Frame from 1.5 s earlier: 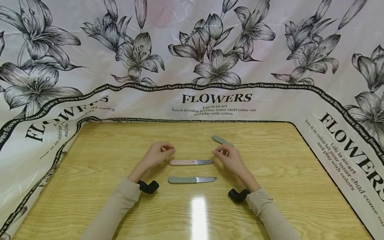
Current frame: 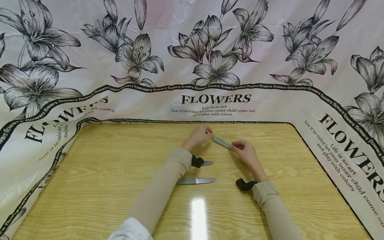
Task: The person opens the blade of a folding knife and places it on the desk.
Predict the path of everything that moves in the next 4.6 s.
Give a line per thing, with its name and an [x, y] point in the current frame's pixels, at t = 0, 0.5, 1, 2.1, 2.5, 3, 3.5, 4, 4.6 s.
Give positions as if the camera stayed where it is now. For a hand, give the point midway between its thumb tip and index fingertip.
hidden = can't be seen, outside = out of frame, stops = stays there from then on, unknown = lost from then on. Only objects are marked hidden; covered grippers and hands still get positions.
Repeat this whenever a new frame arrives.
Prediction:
green folding knife: [223, 143] [222, 142] [223, 143] [224, 133] [221, 131] [206, 142] [192, 165] [191, 178] [192, 177]
left hand: [216, 134] [216, 138] [217, 138] [217, 130] [211, 128] [196, 142] [189, 165] [188, 177] [188, 176]
right hand: [233, 144] [233, 147] [233, 146] [234, 134] [232, 132] [218, 143] [205, 163] [196, 176] [197, 172]

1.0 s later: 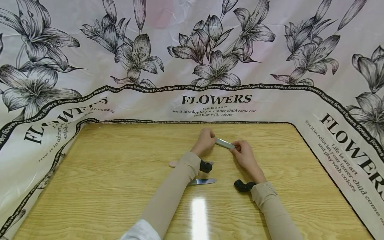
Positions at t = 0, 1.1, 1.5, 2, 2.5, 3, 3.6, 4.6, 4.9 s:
green folding knife: [224, 143] [225, 134] [221, 132] [206, 143] [193, 167] [192, 179] stops
left hand: [218, 138] [217, 130] [212, 129] [196, 143] [189, 166] [189, 178] stops
right hand: [234, 147] [235, 135] [232, 132] [219, 144] [206, 164] [197, 177] [198, 173] [185, 173] [189, 168]

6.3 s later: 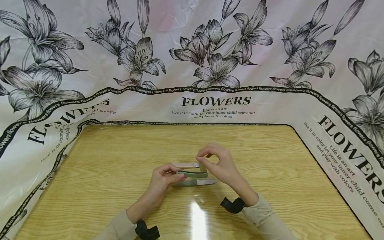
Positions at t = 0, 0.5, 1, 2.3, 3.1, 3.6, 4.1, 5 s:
green folding knife: [194, 175] [193, 173] [193, 173] [194, 172] [193, 169] [193, 167] [193, 160] [193, 151]
left hand: [186, 173] [182, 171] [182, 171] [182, 170] [179, 168] [177, 165] [175, 160] [178, 148]
right hand: [200, 158] [208, 156] [208, 156] [217, 154] [220, 154] [223, 156] [224, 159] [220, 150]

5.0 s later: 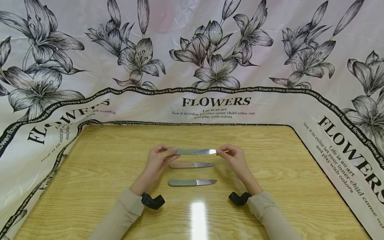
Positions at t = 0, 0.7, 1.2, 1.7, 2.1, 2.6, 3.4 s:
left hand: [177, 149] [179, 146] [179, 147] [179, 147] [179, 147] [177, 148] [178, 166]
right hand: [220, 151] [216, 149] [215, 150] [213, 151] [213, 151] [215, 151] [212, 165]

